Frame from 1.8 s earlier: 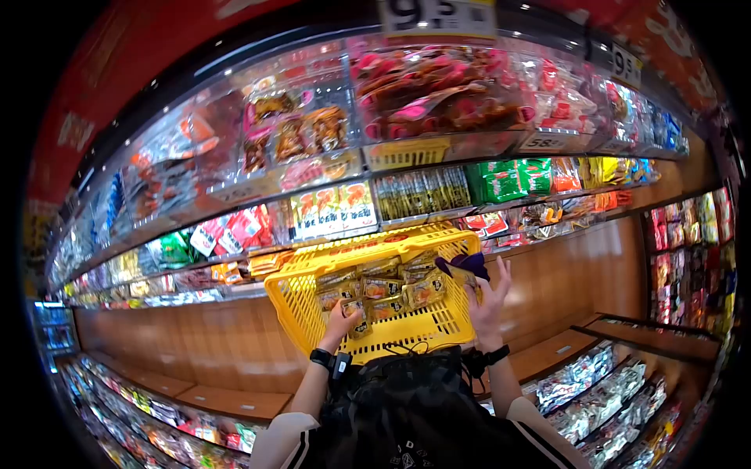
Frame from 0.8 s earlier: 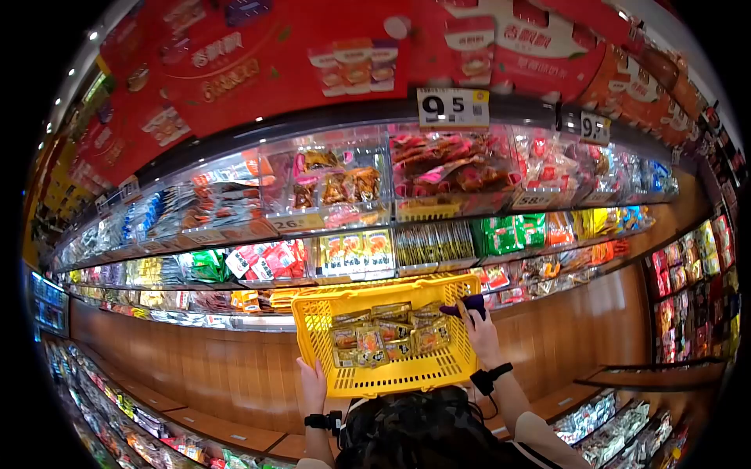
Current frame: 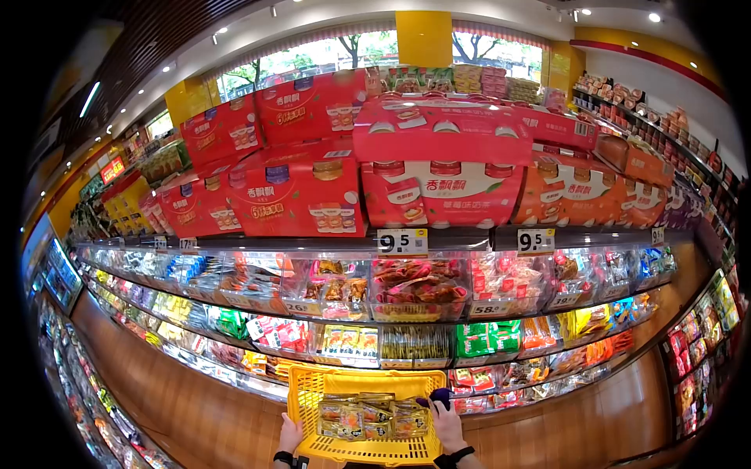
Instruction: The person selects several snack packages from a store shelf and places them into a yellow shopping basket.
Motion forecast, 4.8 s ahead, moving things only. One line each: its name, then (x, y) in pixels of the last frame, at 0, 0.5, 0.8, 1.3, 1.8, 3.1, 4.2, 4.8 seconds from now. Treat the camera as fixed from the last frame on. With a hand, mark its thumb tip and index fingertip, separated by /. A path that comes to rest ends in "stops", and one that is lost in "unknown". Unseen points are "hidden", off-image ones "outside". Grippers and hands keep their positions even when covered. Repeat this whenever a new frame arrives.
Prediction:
gold snack packet: (410, 422) (412, 421) (413, 420) (411, 420) (414, 419) (389, 420) (400, 417) (405, 419)
right hand: (435, 409)/(433, 399) (433, 407)/(434, 400) (432, 407)/(434, 399) (432, 406)/(433, 400) (432, 406)/(433, 400) (428, 408)/(434, 401) (431, 320)/(438, 309) (440, 308)/(450, 303)

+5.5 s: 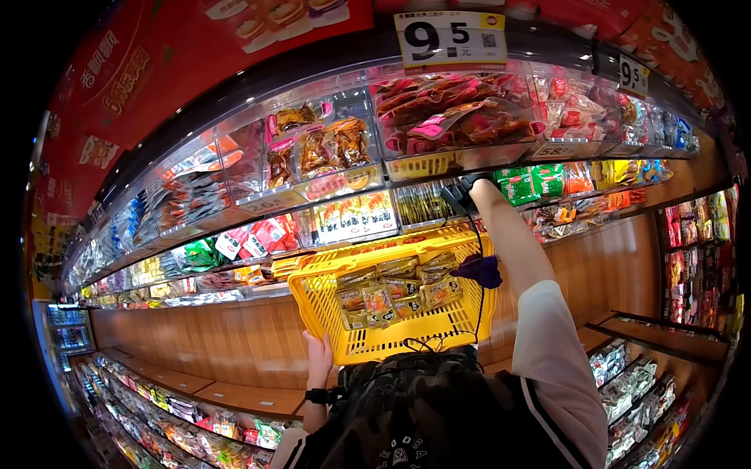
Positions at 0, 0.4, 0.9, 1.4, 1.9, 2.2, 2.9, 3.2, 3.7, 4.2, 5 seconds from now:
right hand: (455, 145)/(464, 139) (458, 147)/(466, 140) (440, 204)/(439, 193) (425, 301)/(418, 294) (440, 299)/(440, 274) (428, 319)/(431, 288) (465, 151)/(470, 143) (457, 159)/(459, 148) unknown

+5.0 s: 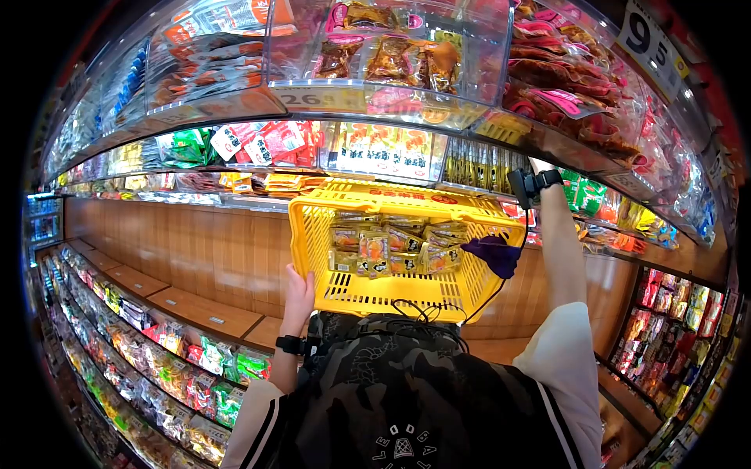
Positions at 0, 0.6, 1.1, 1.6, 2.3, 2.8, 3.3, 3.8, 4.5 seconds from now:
gold snack packet: (441, 258) (441, 257) (440, 257) (438, 257) (440, 255) (526, 176) hidden hidden hidden
right hand: (516, 133)/(526, 126) (519, 142)/(531, 127) (483, 203)/(486, 195) (452, 263)/(449, 243) (437, 278)/(441, 262) (531, 161)/(534, 154) (518, 136)/(524, 127) (546, 127)/(531, 117) (544, 126)/(536, 120)

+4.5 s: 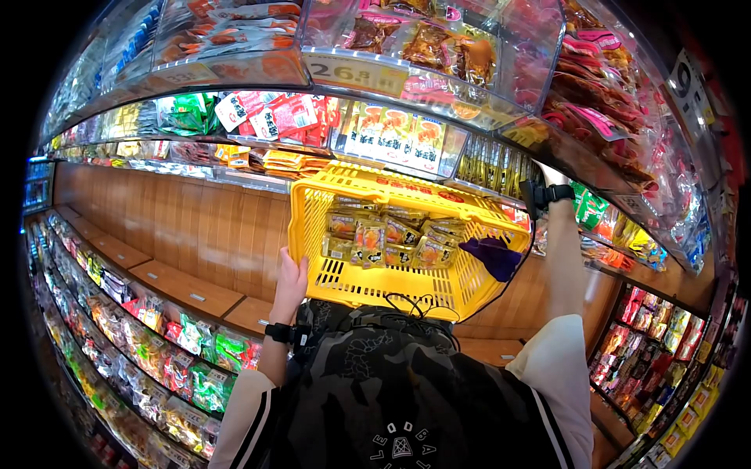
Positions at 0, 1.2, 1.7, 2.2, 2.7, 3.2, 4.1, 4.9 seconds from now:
gold snack packet: (434, 252) (437, 271) (539, 179) hidden hidden hidden hidden hidden
right hand: (552, 137)/(545, 131) (444, 264)/(453, 256) (552, 168)/(555, 160) (535, 144)/(540, 138) (535, 139)/(543, 132) (537, 137)/(545, 127) (432, 260)/(431, 249) (445, 278)/(450, 268)

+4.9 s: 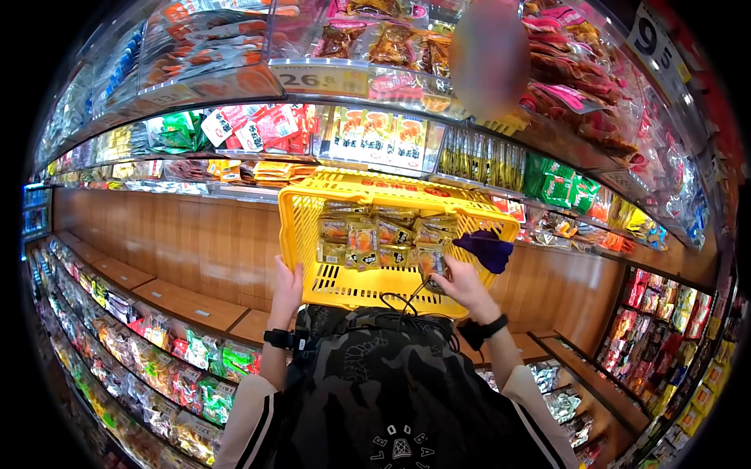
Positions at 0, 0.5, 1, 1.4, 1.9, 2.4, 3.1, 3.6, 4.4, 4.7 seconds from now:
gold snack packet: (432, 266) (527, 162) hidden hidden hidden hidden hidden hidden hidden hidden
right hand: (437, 273)/(442, 263) (538, 157)/(542, 157) (514, 135)/(521, 127) (514, 131)/(520, 124) (515, 124)/(524, 113) (521, 128)/(529, 117) (519, 121)/(527, 110) (524, 124)/(532, 113) (520, 129)/(526, 117) (505, 198)/(499, 193)

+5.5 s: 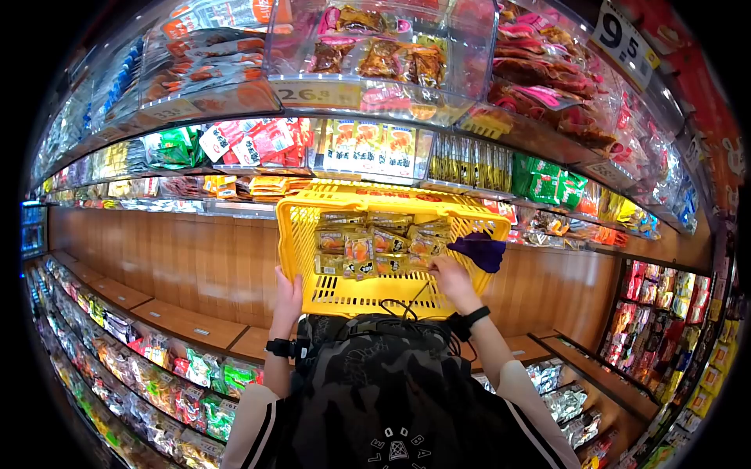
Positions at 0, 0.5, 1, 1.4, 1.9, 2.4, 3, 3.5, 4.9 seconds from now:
gold snack packet: (421, 263) (519, 165) hidden hidden hidden hidden hidden hidden hidden
gold snack packet: hidden (391, 260) (390, 262) (390, 259) (388, 261) (386, 259) (396, 257) (494, 214) hidden
right hand: (433, 269)/(438, 262) (521, 154)/(524, 158) (498, 127)/(505, 123) (498, 123)/(506, 114) (496, 137)/(500, 128) (398, 258)/(397, 245) (411, 262)/(417, 253) (509, 212)/(509, 203) (510, 132)/(512, 125)

